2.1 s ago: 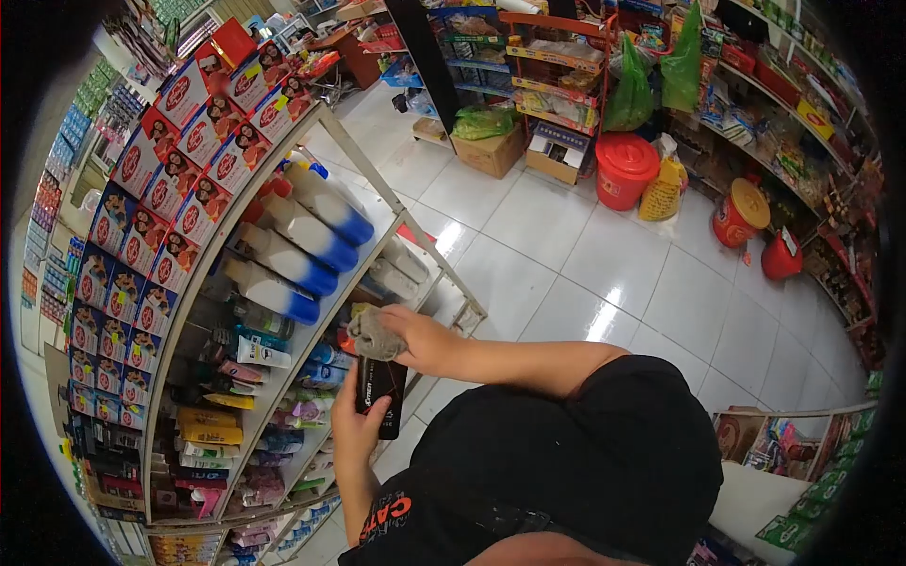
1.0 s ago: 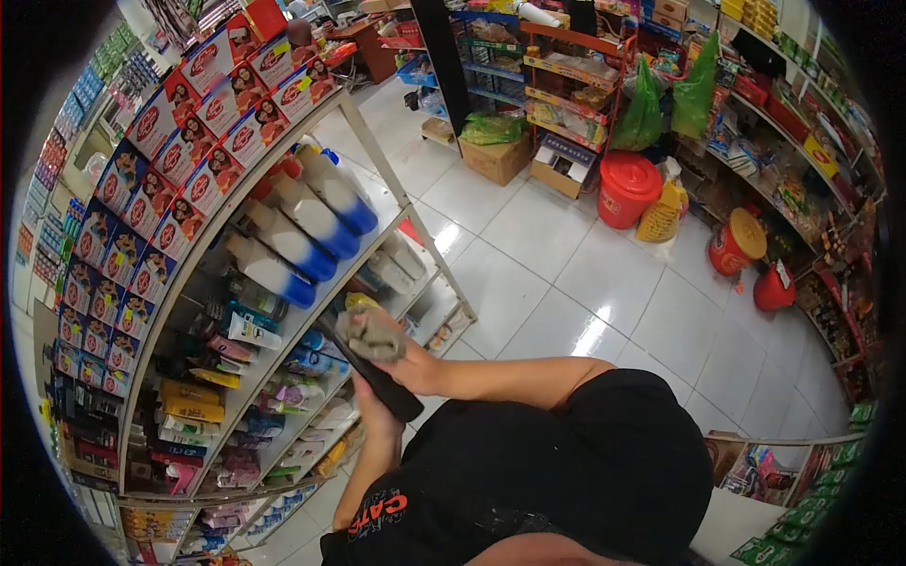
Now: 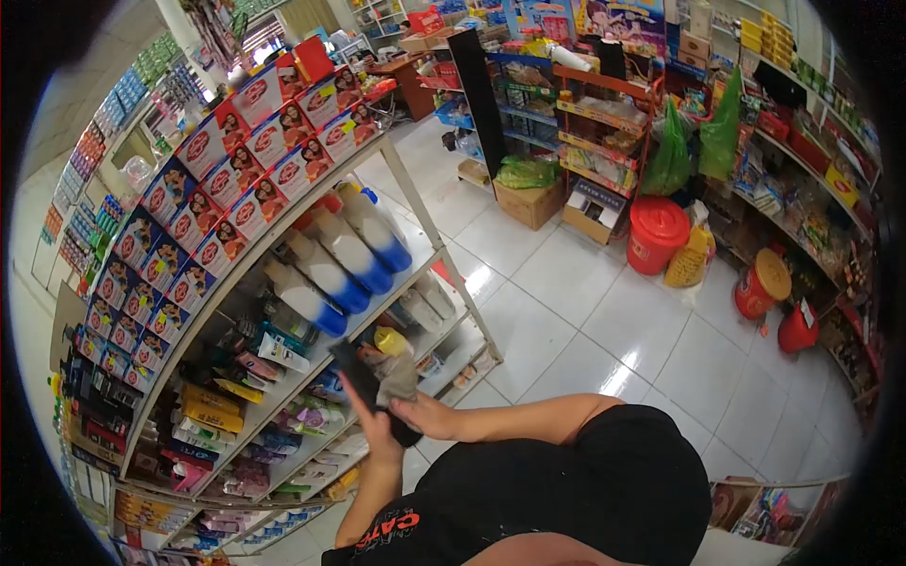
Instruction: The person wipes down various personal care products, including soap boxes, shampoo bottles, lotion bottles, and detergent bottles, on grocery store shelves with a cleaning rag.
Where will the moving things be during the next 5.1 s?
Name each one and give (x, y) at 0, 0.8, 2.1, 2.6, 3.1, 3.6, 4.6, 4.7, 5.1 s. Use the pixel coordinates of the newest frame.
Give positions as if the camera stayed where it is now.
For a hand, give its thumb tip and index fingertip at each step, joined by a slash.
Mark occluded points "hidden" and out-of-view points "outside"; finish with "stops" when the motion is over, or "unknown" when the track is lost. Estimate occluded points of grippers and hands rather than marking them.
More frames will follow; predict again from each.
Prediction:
gray cleaning rag: (396, 376) (405, 369) (405, 381) (389, 394) (427, 441) (395, 401) (386, 414) (383, 413) (378, 413)
black shampoo bottle: (372, 392) (375, 385) (395, 405) (350, 412) (381, 413) (358, 422) (218, 422) (222, 415) (218, 393)
left hand: (382, 412)/(342, 369) (375, 413)/(369, 375) (391, 407)/(367, 383) (351, 426)/(317, 381) (403, 433)/(354, 385) (401, 442)/(319, 410) (202, 408)/(198, 425) (205, 399)/(197, 416) (226, 392)/(214, 406)
right hand: (391, 396)/(376, 395) (392, 389)/(389, 375) (391, 405)/(384, 395) (385, 416)/(375, 417) (384, 405)/(374, 414) (392, 414)/(388, 422) (378, 392)/(372, 404) stops

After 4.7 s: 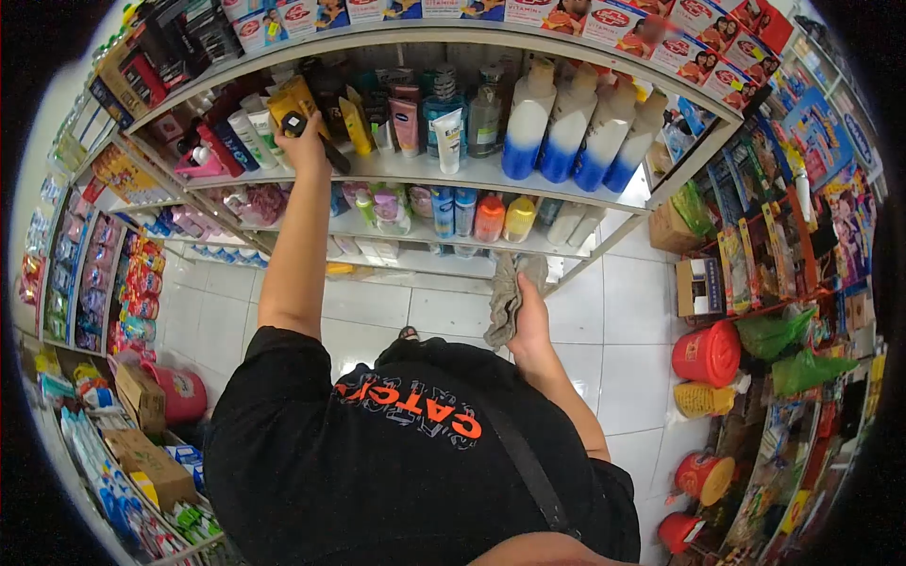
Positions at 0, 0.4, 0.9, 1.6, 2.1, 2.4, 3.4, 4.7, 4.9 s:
gray cleaning rag: (508, 294) (498, 287) (501, 284) (485, 281) (455, 263) (489, 275) (562, 327) (595, 328) (593, 330)
black shampoo bottle: (314, 140) (323, 114) stops
yellow shampoo bottle: (287, 109) (287, 109) (287, 109) (295, 132) (396, 228) (462, 266) (551, 331) (578, 275) (571, 280)
left hand: (315, 110)/(282, 119) (336, 120)/(307, 122) (340, 143)/(327, 142) (296, 118)/(268, 115) (394, 216)/(372, 181) (467, 229)/(460, 208) (571, 297)/(572, 282) (560, 316)/(572, 283) (549, 321)/(565, 291)
right hand: (524, 273)/(504, 274) (512, 268)/(494, 268) (510, 267)/(495, 265) (493, 260)/(478, 260) (478, 255)/(448, 248) (496, 265)/(471, 252) (554, 320)/(561, 288) (566, 337)/(617, 280) (569, 339)/(608, 282)

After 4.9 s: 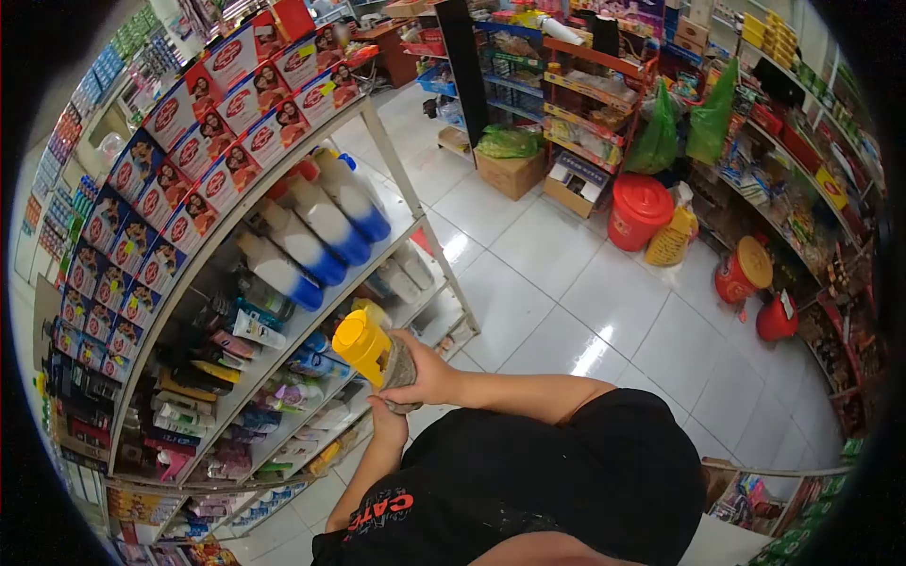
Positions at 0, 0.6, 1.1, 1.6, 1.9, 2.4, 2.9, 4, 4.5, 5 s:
gray cleaning rag: (401, 374) (378, 396) (410, 407) (397, 378) (369, 367) (358, 376) (362, 400) (348, 431) (372, 407) (410, 365)
yellow shampoo bottle: (368, 352) (343, 414) (375, 406) (355, 392) (406, 396) (292, 428) (185, 412) (193, 399) stops
white and green E100 tube: (187, 410) (187, 410) (187, 410) (187, 410) (187, 410) (187, 410) (187, 410) (190, 417) (219, 444) (407, 406)
left hand: (362, 399)/(380, 359) (294, 403)/(280, 374) (398, 404)/(349, 391) (383, 386)/(358, 372) (409, 391)/(401, 368) (293, 426)/(278, 422) (188, 414)/(180, 415) (203, 418)/(199, 425) (234, 437)/(229, 430) (407, 424)/(396, 387)
right hand: (385, 398)/(378, 333) (364, 402)/(356, 397) (390, 377)/(379, 385) (392, 385)/(379, 362) (374, 377)/(354, 350) (352, 362)/(349, 352) (357, 390)/(357, 382) (344, 427)/(345, 417) (369, 415)/(374, 391) (407, 385)/(408, 354)

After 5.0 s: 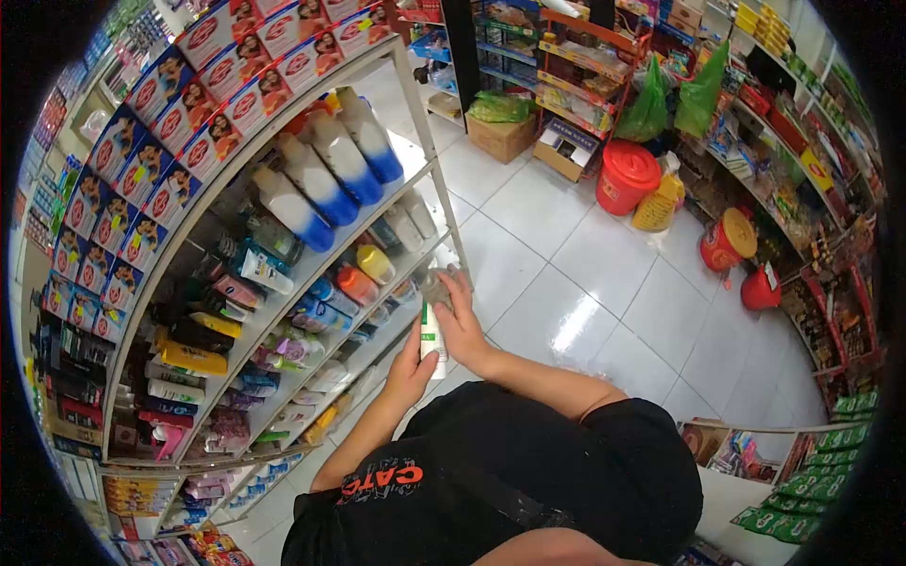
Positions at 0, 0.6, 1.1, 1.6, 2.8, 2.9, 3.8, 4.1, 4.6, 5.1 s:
gray cleaning rag: (440, 286) (471, 278) (484, 251) (484, 271) (511, 266) (520, 261) (509, 268) (481, 294) (497, 264) (518, 241)
white and green E100 tube: (432, 334) (460, 331) (466, 322) (464, 321) (488, 294) (498, 293) (489, 289) (461, 274) (479, 286) (500, 291)
left hand: (434, 352)/(421, 314) (455, 348)/(449, 314) (452, 350)/(453, 318) (454, 364)/(449, 334) (475, 317)/(484, 312) (482, 317)/(496, 313) (483, 314)/(487, 301) (457, 304)/(462, 290) (476, 310)/(468, 286) (493, 316)/(486, 290)
right hand: (437, 307)/(438, 274) (474, 296)/(473, 265) (481, 266)/(482, 245) (486, 269)/(485, 278) (501, 276)/(517, 242) (511, 270)/(527, 236) (503, 287)/(507, 246) (481, 320)/(474, 280) (493, 283)/(494, 244) (515, 257)/(518, 220)

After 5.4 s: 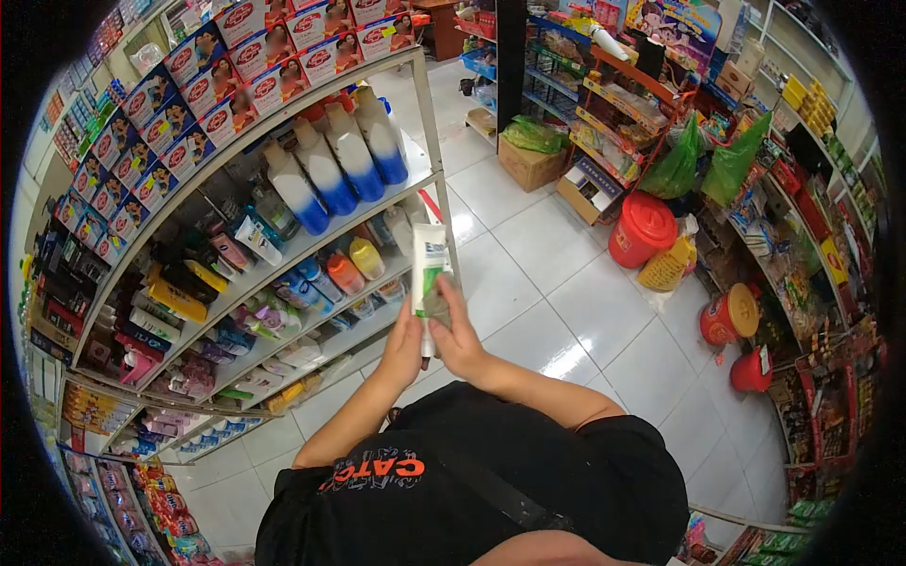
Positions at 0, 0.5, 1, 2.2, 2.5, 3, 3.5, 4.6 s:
gray cleaning rag: (437, 301) (428, 317) (444, 303) (438, 325) (439, 339) (422, 330) (373, 329) (335, 344)
white and green E100 tube: (429, 283) (414, 277) (431, 290) (385, 329) (411, 333) (300, 316) (160, 336) (165, 314)
left hand: (413, 312)/(420, 285) (401, 311)/(403, 286) (419, 326)/(418, 294) (438, 340)/(411, 304) (448, 345)/(424, 314) (336, 332)/(314, 321) (181, 340)/(171, 340) (169, 328)/(161, 339)
right hand: (432, 323)/(441, 279) (423, 338)/(426, 294) (433, 331)/(439, 289) (450, 299)/(438, 284) (437, 310)/(429, 298) (422, 310)/(416, 300) (371, 308)/(370, 300) (331, 321)/(333, 319)

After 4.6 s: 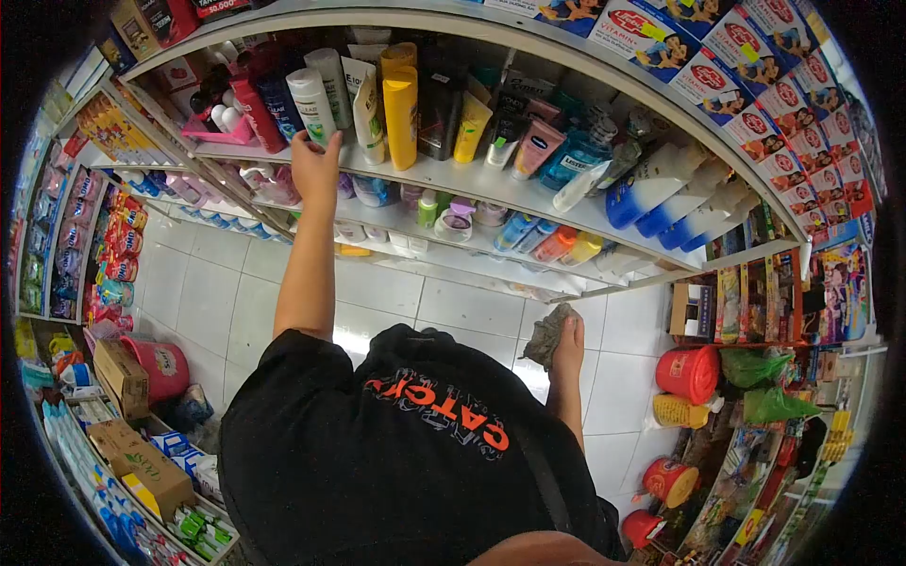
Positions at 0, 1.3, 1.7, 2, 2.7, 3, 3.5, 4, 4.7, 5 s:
gray cleaning rag: (548, 337) (677, 409) (709, 428) (684, 426) (685, 426) (686, 427) (754, 408) (692, 402) (737, 411) (653, 407)
white bottle with green label: (313, 108) (659, 356) (664, 434) (679, 402) (653, 430) (658, 440) (686, 411) (661, 367) (727, 387) (633, 379)
left hand: (338, 135)/(306, 135) (646, 374)/(649, 349) (664, 428)/(660, 417) (670, 403)/(672, 389) (651, 434)/(647, 421) (650, 452)/(648, 432) (675, 429)/(677, 406) (646, 414)/(647, 374) (723, 400)/(726, 349) (644, 376)/(645, 345)
right hand: (568, 319)/(562, 311) (662, 424)/(678, 403) (698, 430)/(714, 421) (673, 433)/(689, 421) (681, 434)/(687, 424) (685, 431)/(687, 425) (748, 412)/(766, 396) (678, 410)/(705, 390) (711, 429)/(757, 394) (630, 429)/(661, 403)

